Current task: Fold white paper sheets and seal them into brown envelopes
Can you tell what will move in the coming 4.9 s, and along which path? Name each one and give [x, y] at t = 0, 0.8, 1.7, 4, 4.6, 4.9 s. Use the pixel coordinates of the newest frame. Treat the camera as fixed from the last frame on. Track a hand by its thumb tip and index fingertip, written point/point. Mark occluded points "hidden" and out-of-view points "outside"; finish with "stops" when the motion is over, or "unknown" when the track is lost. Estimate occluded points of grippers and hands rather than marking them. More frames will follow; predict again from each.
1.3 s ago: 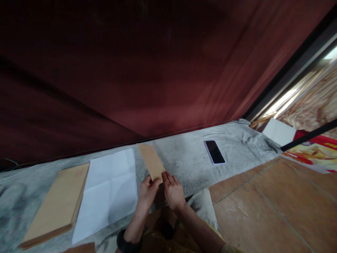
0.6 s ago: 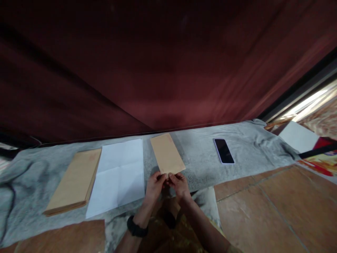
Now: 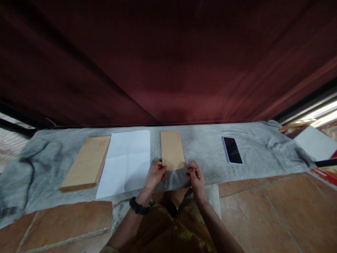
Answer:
brown envelope: [172, 150] [172, 150] [172, 149] [180, 150] [181, 143] [186, 143]
left hand: [170, 166]/[165, 169] [172, 180]/[176, 171] [172, 181]/[175, 171] [172, 166]/[170, 168] [177, 164]/[177, 170] [181, 163]/[177, 159]
right hand: [189, 169]/[188, 165] [177, 181]/[172, 170] [180, 177]/[177, 168] unknown

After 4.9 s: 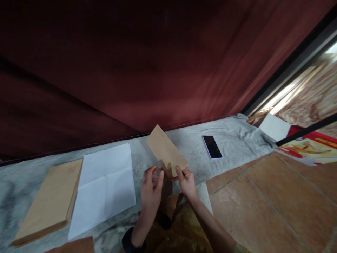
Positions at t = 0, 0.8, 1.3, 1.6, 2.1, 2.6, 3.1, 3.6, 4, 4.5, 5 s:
brown envelope: [166, 150] [159, 160] [160, 158] [160, 159] [160, 158] [160, 158] [160, 158] [160, 158] [160, 158] [160, 159] [157, 158]
left hand: [162, 173]/[159, 168] [154, 177]/[154, 174] [168, 189]/[168, 177] [172, 190]/[169, 176] [164, 195]/[162, 180] [163, 194]/[164, 179] [164, 195]/[158, 182] [163, 194]/[163, 181] [165, 195]/[160, 181] [166, 197]/[159, 182] [159, 199]/[160, 183]
right hand: [175, 168]/[171, 168] [170, 176]/[173, 178] [172, 172]/[174, 177] [176, 172]/[175, 174] [170, 189]/[166, 179] [166, 191]/[162, 179] [172, 189]/[168, 177] [167, 190]/[164, 179] [174, 187]/[170, 176] [177, 177]/[175, 171] [169, 178]/[173, 172]

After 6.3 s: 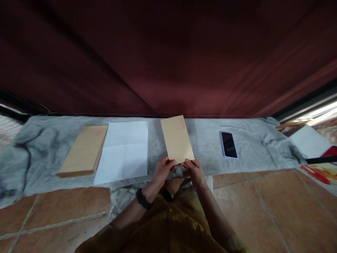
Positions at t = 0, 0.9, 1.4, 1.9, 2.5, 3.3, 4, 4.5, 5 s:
brown envelope: [177, 139] [186, 141] [204, 136] stops
left hand: [177, 161]/[177, 161] [181, 159]/[181, 156] [177, 161]/[178, 157] [177, 161]/[178, 158] [177, 161]/[177, 158] [178, 162]/[177, 159] [197, 166]/[202, 156] [196, 167]/[202, 157] [135, 170]/[127, 158]
right hand: [186, 160]/[187, 162] [190, 158]/[190, 162] [207, 151]/[208, 156] [208, 149]/[211, 153] [209, 150]/[210, 153] [211, 151]/[210, 154] [205, 159]/[206, 151] [205, 159]/[207, 151] [171, 159]/[167, 154]

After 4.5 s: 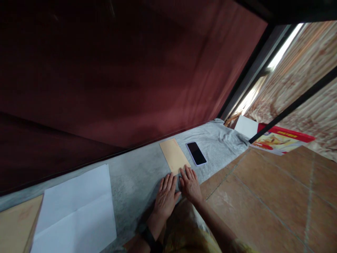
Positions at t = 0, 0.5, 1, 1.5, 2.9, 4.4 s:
white paper sheet: [75, 216] [75, 216] [75, 216] [69, 226] [139, 191] [140, 191]
left hand: [175, 192]/[177, 179] [96, 243]/[80, 232] [95, 251]/[64, 247] [99, 252]/[67, 246] [140, 205]/[141, 192] [152, 238]/[148, 205]
right hand: [181, 179]/[180, 169] [145, 199]/[140, 194] [117, 215]/[109, 212] [107, 212]/[105, 209] [164, 188]/[164, 182] [170, 190]/[168, 187]

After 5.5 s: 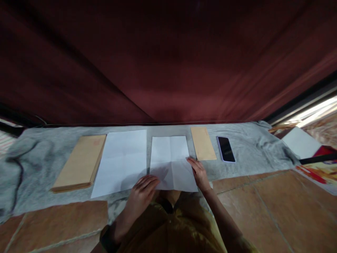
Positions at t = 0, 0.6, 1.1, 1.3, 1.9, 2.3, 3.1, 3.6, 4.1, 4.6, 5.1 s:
white paper sheet: [172, 162] [171, 162] [170, 152] [170, 152] [169, 149] stops
left hand: [152, 187]/[161, 182] [147, 171]/[156, 162] [152, 163]/[154, 163] [155, 162]/[154, 161] [154, 158]/[151, 165] [154, 158]/[150, 164] [153, 158]/[149, 162] [173, 173]/[171, 161] [173, 178]/[168, 163] [170, 178]/[162, 163] [172, 175]/[164, 162]
right hand: [192, 168]/[187, 160] [192, 168]/[186, 162] [190, 161]/[188, 162] [189, 159]/[188, 161] [186, 156]/[188, 157] [187, 156]/[188, 154] [169, 169]/[167, 159] [173, 172]/[168, 160] [172, 170]/[170, 161] [180, 169]/[177, 159] [185, 170]/[184, 159]

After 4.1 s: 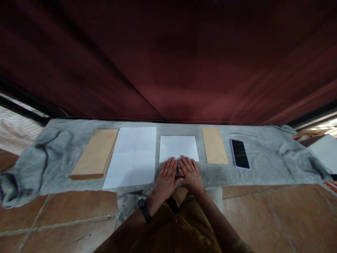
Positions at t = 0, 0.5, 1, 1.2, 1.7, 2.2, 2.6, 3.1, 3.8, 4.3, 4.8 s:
left hand: [181, 178]/[177, 162] [178, 177]/[170, 162] [180, 175]/[172, 161] [184, 174]/[180, 160] [180, 175]/[176, 161] [177, 176]/[169, 161] [174, 174]/[166, 161] [177, 152]/[178, 141] [176, 148]/[175, 139] [172, 149]/[167, 140] [176, 153]/[176, 143]
right hand: [181, 170]/[178, 160] [188, 170]/[186, 160] [194, 171]/[193, 160] [190, 170]/[190, 160] [183, 171]/[181, 161] [190, 171]/[188, 161] [193, 171]/[192, 161] [178, 151]/[177, 142] [179, 147]/[180, 139] [187, 149]/[190, 140] [177, 146]/[177, 138]

